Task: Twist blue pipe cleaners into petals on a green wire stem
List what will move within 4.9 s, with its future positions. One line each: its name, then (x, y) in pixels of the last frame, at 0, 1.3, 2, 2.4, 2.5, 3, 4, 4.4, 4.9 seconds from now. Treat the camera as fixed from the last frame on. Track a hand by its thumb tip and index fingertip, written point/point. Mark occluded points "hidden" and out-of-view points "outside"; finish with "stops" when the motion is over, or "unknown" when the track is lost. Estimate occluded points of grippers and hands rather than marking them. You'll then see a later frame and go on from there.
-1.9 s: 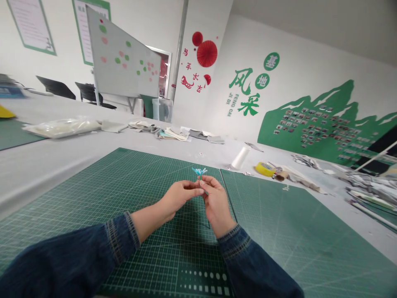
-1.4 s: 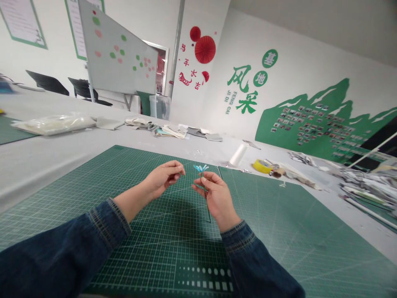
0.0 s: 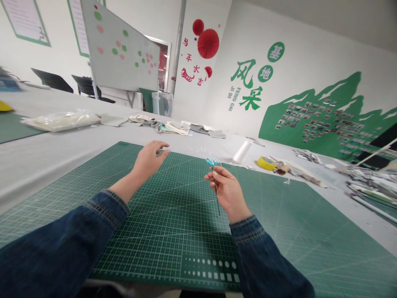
blue flower on a green wire stem: (212, 163) (204, 169) (200, 178) (185, 192) (186, 188) (203, 169) (200, 170) (202, 172) (186, 189)
left hand: (170, 152)/(171, 149) (201, 176)/(200, 180) (196, 180)/(201, 180) (190, 171)/(194, 173) (190, 170)/(193, 173) (197, 182)/(201, 185) (192, 177)/(193, 181) (198, 183)/(201, 189) (189, 175)/(193, 176)
right hand: (211, 173)/(213, 169) (206, 176)/(207, 173) (205, 181)/(199, 182) (197, 188)/(193, 191) (197, 187)/(195, 188) (209, 176)/(208, 173) (205, 178)/(206, 177) (208, 178)/(207, 176) (198, 187)/(193, 190)

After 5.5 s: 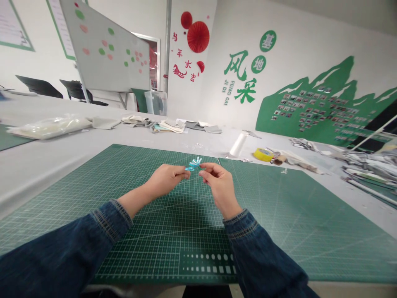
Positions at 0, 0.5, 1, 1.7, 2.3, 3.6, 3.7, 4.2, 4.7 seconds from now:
blue flower on a green wire stem: (195, 165) (197, 165) (198, 164) (199, 164) (193, 167) (191, 171) (184, 182) (185, 180) (200, 163)
left hand: (186, 175)/(188, 179) (178, 173)/(190, 165) (179, 158)/(181, 174) (165, 152)/(173, 160) (180, 157)/(195, 167) (192, 180)/(194, 185) (190, 178)/(192, 180) (186, 175)/(185, 174) (191, 177)/(194, 178)
right hand: (200, 172)/(200, 167) (202, 172)/(202, 168) (202, 172)/(202, 168) (201, 172)/(201, 169) (197, 174)/(198, 171) (200, 178)/(197, 180) (197, 181)/(193, 184) (192, 183)/(193, 182) (202, 172)/(204, 171)

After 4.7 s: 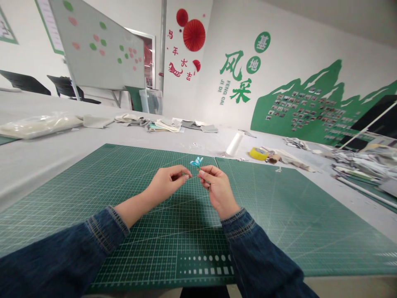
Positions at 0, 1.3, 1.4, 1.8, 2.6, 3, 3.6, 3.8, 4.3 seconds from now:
blue flower on a green wire stem: (197, 163) (192, 166) (193, 164) (192, 167) (177, 184) (192, 165) (197, 164) (195, 167) (180, 181)
left hand: (188, 177)/(191, 179) (184, 171)/(184, 176) (186, 172)/(186, 177) (189, 180)/(189, 181) (181, 173)/(182, 176) (188, 175)/(187, 180) (189, 177)/(190, 180) (189, 179)/(190, 180) (183, 169)/(184, 170)
right hand: (199, 172)/(201, 171) (196, 174)/(197, 172) (197, 173)/(199, 171) (198, 173)/(199, 172) (188, 184)/(188, 185) (195, 175)/(197, 173) (200, 172)/(199, 168) (201, 173)/(200, 170) (193, 179)/(187, 182)

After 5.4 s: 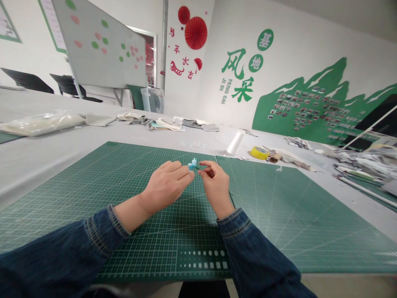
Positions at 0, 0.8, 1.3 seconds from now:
blue flower on a green wire stem: (194, 166) (178, 186) (194, 162)
left hand: (190, 177)/(191, 178) (184, 173)/(184, 176) (188, 169)/(191, 170)
right hand: (201, 171)/(199, 166) (189, 183)/(187, 186) (195, 173)/(197, 172)

